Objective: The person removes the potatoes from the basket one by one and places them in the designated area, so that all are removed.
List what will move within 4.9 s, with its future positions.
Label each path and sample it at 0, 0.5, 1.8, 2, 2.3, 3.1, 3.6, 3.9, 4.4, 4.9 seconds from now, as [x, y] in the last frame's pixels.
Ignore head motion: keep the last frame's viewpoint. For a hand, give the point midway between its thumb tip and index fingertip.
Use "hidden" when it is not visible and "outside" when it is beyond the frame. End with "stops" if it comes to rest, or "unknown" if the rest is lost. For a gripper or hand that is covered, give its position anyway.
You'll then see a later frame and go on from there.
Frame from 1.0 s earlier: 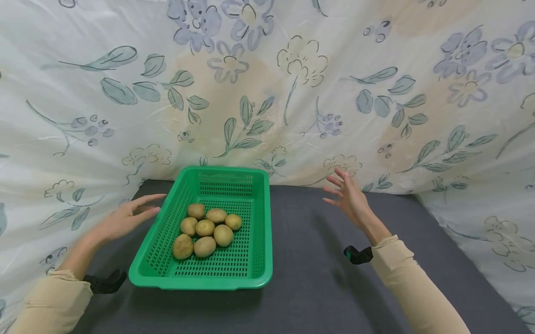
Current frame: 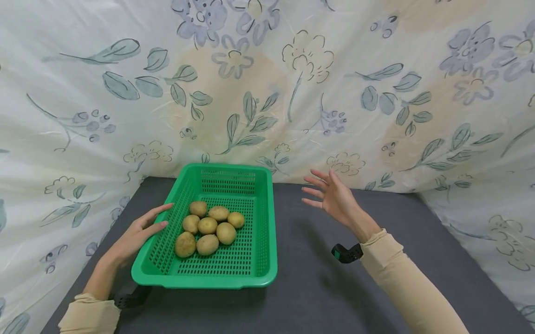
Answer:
right hand: [322, 168] [289, 157] [242, 167] [241, 170] [244, 176] [241, 186] [237, 198] [237, 206] [234, 215] [233, 205]

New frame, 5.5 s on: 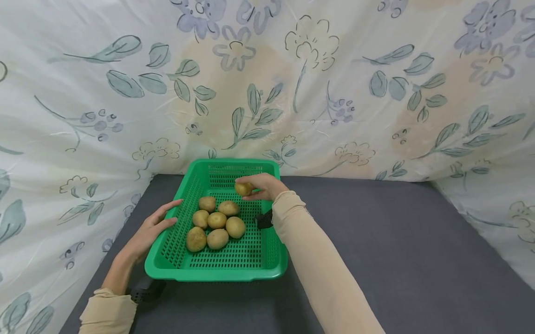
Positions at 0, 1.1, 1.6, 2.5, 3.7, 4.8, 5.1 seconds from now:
small yellow potato: [243, 188] [270, 170] [289, 175] [309, 199] [301, 207] stops
right hand: [241, 182] [268, 162] [288, 166] [307, 193] [298, 202] [305, 194] [312, 191]

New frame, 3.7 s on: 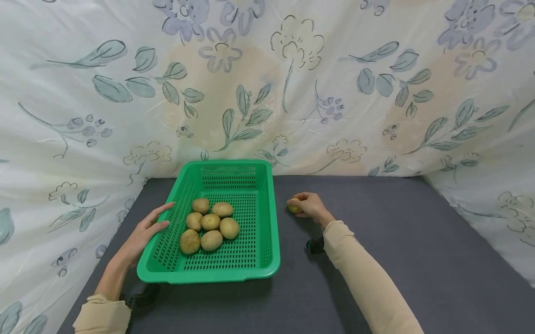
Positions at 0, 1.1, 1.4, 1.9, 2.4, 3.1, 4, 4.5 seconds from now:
right hand: [291, 201] [298, 193] [305, 189] [319, 186] [322, 178] [321, 163] [297, 148] [281, 143]

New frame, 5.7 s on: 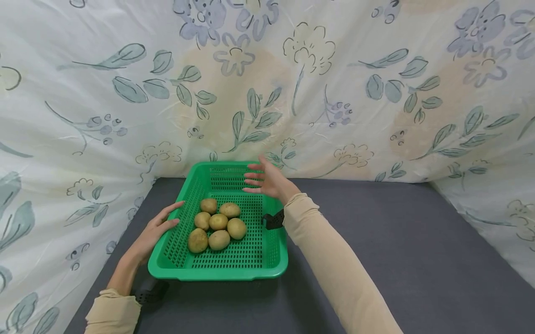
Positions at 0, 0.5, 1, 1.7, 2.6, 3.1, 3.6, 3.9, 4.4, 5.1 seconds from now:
pale oval potato: [237, 228] [237, 228] [237, 228] [237, 228] [237, 228] [237, 228] [237, 229] [237, 228] [236, 224] [241, 206]
right hand: [255, 160] [250, 168] [245, 175] [240, 183] [238, 202] [232, 216] [234, 221] [234, 221] [233, 218] [237, 200]

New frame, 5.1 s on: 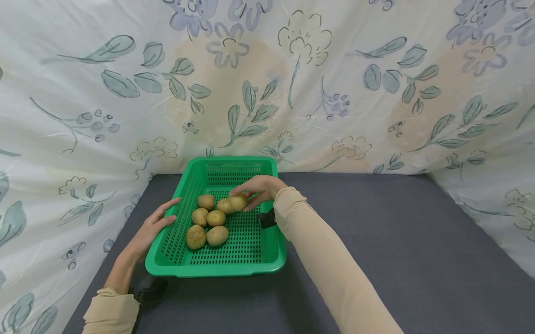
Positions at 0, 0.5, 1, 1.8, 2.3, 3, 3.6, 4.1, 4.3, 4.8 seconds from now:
pale oval potato: [238, 201] [241, 193] [250, 183] [287, 176] [304, 180] [318, 194] [316, 202] stops
right hand: [234, 195] [236, 187] [246, 176] [288, 167] [304, 172] [320, 186] [320, 194] stops

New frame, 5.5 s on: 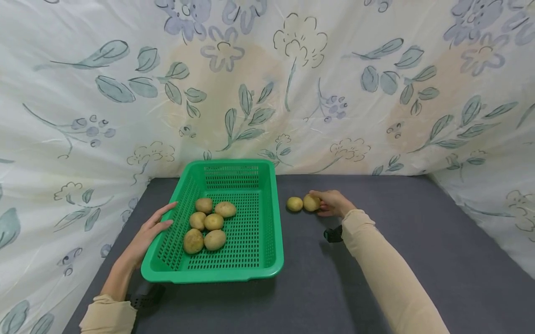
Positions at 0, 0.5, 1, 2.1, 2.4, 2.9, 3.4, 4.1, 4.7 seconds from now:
right hand: [318, 194] [321, 194] [328, 183] [309, 153] [298, 149] [285, 146] [271, 148] [251, 157] [244, 163]

